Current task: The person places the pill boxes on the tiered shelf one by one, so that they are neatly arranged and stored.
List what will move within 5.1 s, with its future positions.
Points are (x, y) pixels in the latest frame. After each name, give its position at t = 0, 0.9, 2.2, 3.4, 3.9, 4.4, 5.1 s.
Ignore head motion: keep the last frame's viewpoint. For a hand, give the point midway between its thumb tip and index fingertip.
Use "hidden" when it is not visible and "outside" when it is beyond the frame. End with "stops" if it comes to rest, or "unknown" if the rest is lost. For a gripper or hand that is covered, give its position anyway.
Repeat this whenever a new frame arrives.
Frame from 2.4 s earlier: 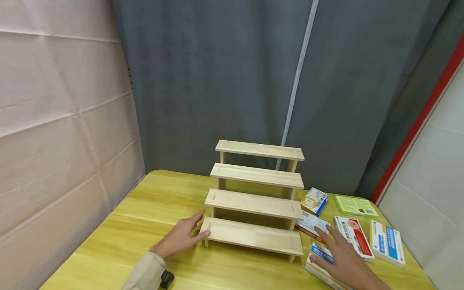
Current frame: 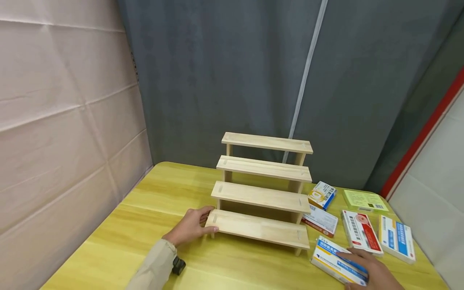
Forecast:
white pill box with blue and yellow stripes: (339, 261) (342, 255) (347, 247) (349, 234) (349, 228) (349, 221) (345, 209)
right hand: (341, 271) (345, 266) (350, 257) (353, 243) (353, 234) (353, 227) (348, 216)

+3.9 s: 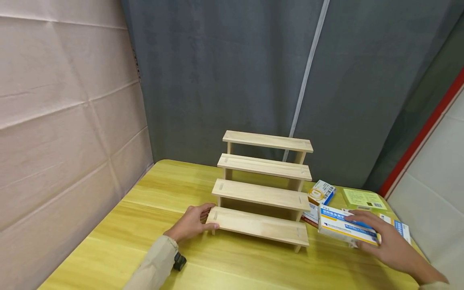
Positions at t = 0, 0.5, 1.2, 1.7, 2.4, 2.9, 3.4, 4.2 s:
white pill box with blue and yellow stripes: (348, 226) (348, 218) (344, 207) (339, 200) (332, 195) (326, 192) (319, 188) (311, 180)
right hand: (352, 232) (352, 224) (347, 214) (340, 207) (335, 201) (329, 200) (323, 194) (315, 186)

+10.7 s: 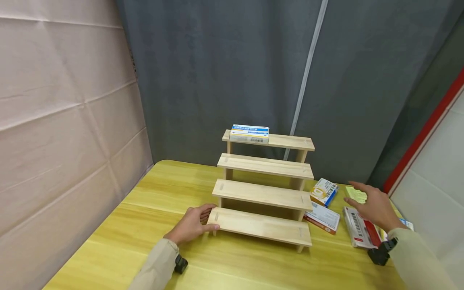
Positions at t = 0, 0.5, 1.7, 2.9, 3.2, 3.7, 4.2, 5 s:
white and bright red pill box: (362, 229) (362, 229) (355, 224) (357, 221) (356, 219) (357, 212) (354, 207) (354, 189)
right hand: (348, 193) (353, 213) (347, 231) (356, 231) (358, 228) (362, 220) (363, 215) (362, 197)

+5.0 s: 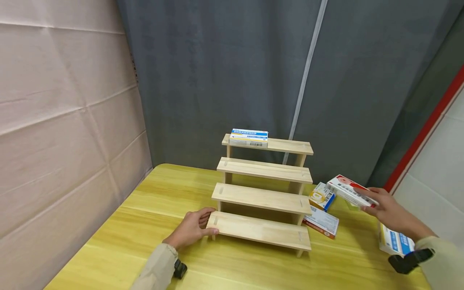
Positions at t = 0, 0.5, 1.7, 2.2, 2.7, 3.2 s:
white and bright red pill box: (352, 192) (349, 185) (322, 152) (306, 146) (297, 145) hidden
right hand: (361, 201) (356, 190) (329, 157) (312, 152) (303, 149) unknown

